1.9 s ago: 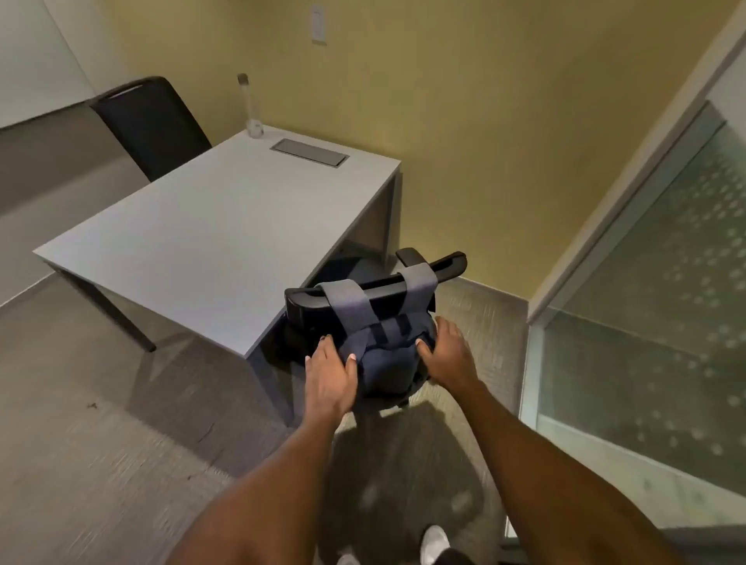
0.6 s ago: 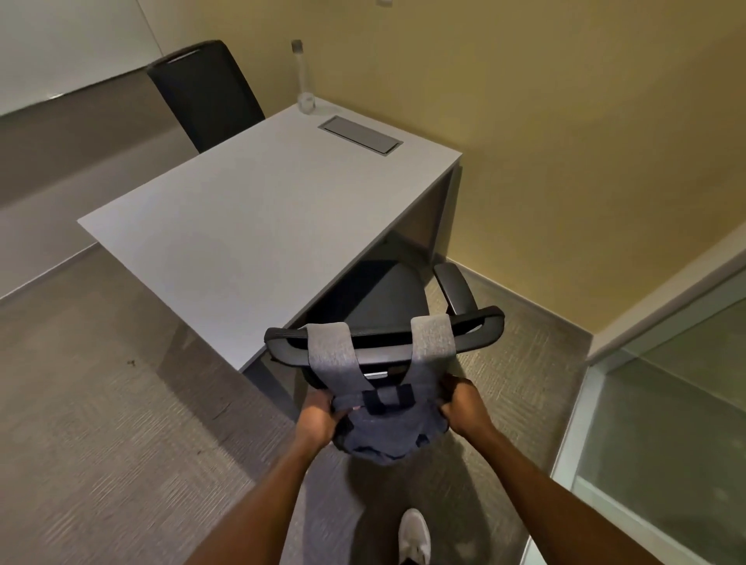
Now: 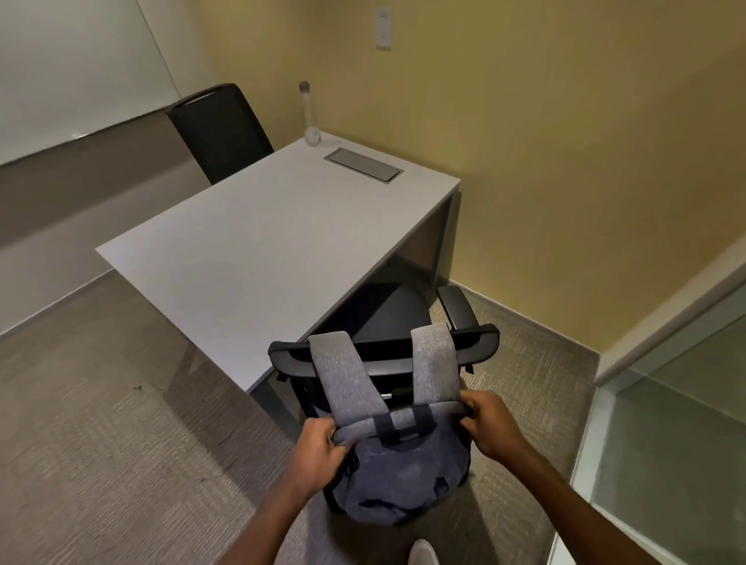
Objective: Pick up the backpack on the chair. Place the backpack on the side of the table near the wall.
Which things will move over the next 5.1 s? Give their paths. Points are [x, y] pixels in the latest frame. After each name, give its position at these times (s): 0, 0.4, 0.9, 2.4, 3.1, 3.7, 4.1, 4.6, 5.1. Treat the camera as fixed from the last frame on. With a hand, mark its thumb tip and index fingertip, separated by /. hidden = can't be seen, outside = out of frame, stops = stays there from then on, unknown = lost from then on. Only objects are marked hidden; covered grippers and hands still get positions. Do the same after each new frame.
gray backpack: [401, 460] [399, 454] [411, 428] [351, 487] outside [459, 559] [588, 465] [632, 310] [597, 194]
left hand: [353, 436]/[345, 455] [363, 401]/[356, 421] [373, 396]/[362, 411] [319, 454]/[325, 460] [285, 518]/[285, 541] [436, 498]/[443, 519] [557, 411]/[565, 423] [618, 254]/[631, 242] [583, 136]/[581, 130]
right hand: [467, 421]/[459, 423] [452, 393]/[438, 380] [461, 316]/[448, 317] [310, 348]/[309, 332] [385, 427]/[376, 419] [545, 516]/[539, 483] [670, 417]/[656, 390] [708, 266]/[702, 243] [659, 150]/[652, 128]

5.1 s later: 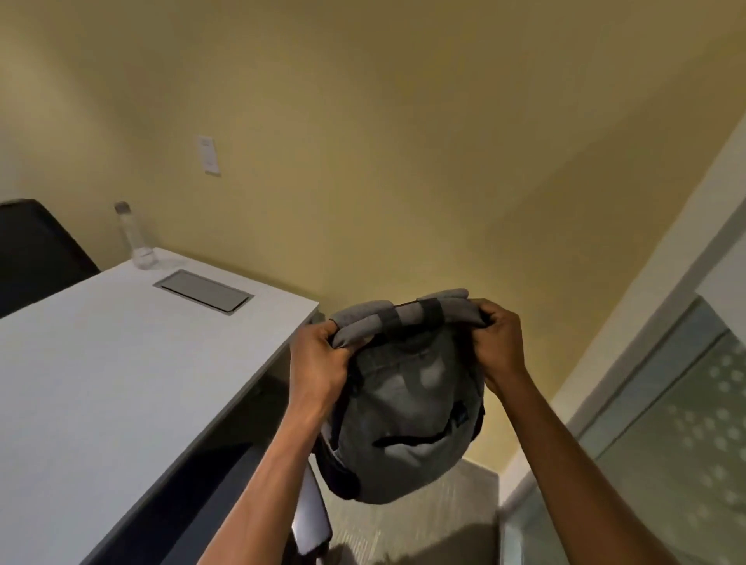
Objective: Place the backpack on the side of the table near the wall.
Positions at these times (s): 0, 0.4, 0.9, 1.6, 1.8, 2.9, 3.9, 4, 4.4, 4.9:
gray backpack: [402, 398] [351, 327] [291, 269] [278, 262] [281, 256] [277, 262] stops
left hand: [368, 329]/[367, 318] [296, 263]/[286, 269] [255, 213]/[256, 215] [263, 205]/[249, 195] [273, 232]/[257, 227] [263, 258]/[251, 267] [260, 240]/[264, 253] [261, 241]/[265, 254] [265, 255]/[258, 264] [279, 331]/[267, 331]
right hand: [466, 326]/[450, 307] [389, 259]/[380, 249] [334, 234]/[335, 225] [304, 215]/[306, 213] [306, 210]/[312, 207] [306, 218]/[312, 213] [310, 218]/[318, 216] [309, 218]/[318, 214] [310, 228]/[319, 214] [335, 302]/[345, 280]

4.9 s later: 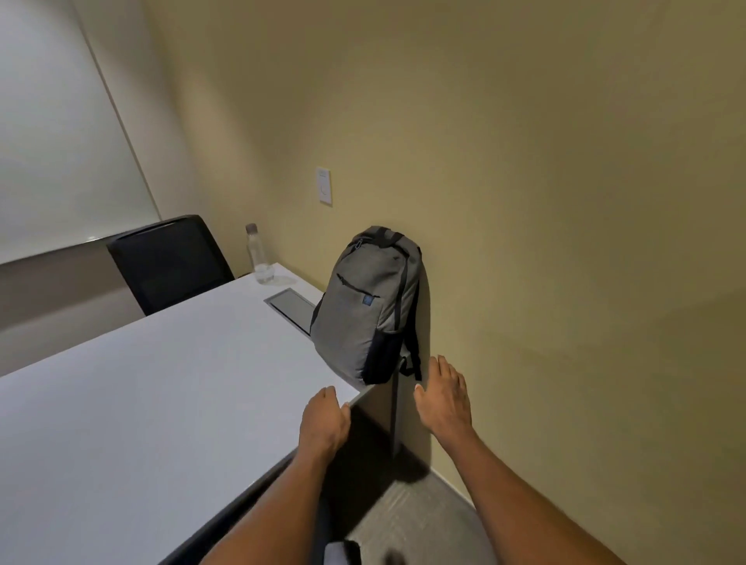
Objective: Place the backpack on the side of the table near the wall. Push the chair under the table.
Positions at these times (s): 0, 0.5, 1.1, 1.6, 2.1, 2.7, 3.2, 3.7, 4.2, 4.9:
black office chair with armrests: [280, 530] [280, 530] [280, 530] [280, 530] outside outside outside [277, 563] [280, 527] [263, 558]
left hand: [345, 402]/[335, 396] [378, 532]/[365, 502] outside outside outside outside outside outside [228, 505]/[234, 537] [197, 548]/outside
right hand: [418, 382]/[435, 353] [422, 532]/[442, 496] outside outside outside outside outside [275, 537]/[281, 514] [277, 484]/[281, 464] [252, 525]/[261, 500]

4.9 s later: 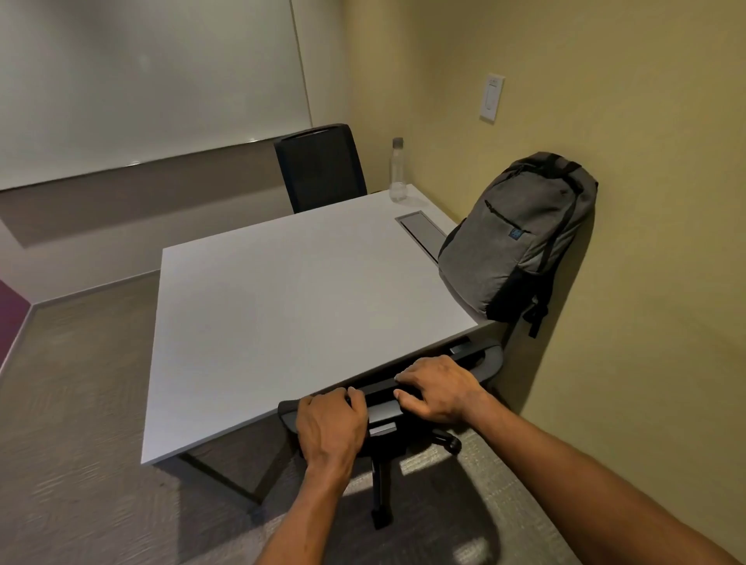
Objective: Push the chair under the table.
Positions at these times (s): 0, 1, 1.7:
black office chair with armrests: [390, 419] [372, 397] [351, 415]
left hand: [351, 390]/[355, 425] [342, 359]/[337, 384] [331, 396]/[318, 366]
right hand: [394, 391]/[397, 377] [380, 354]/[387, 350] [373, 381]/[390, 350]

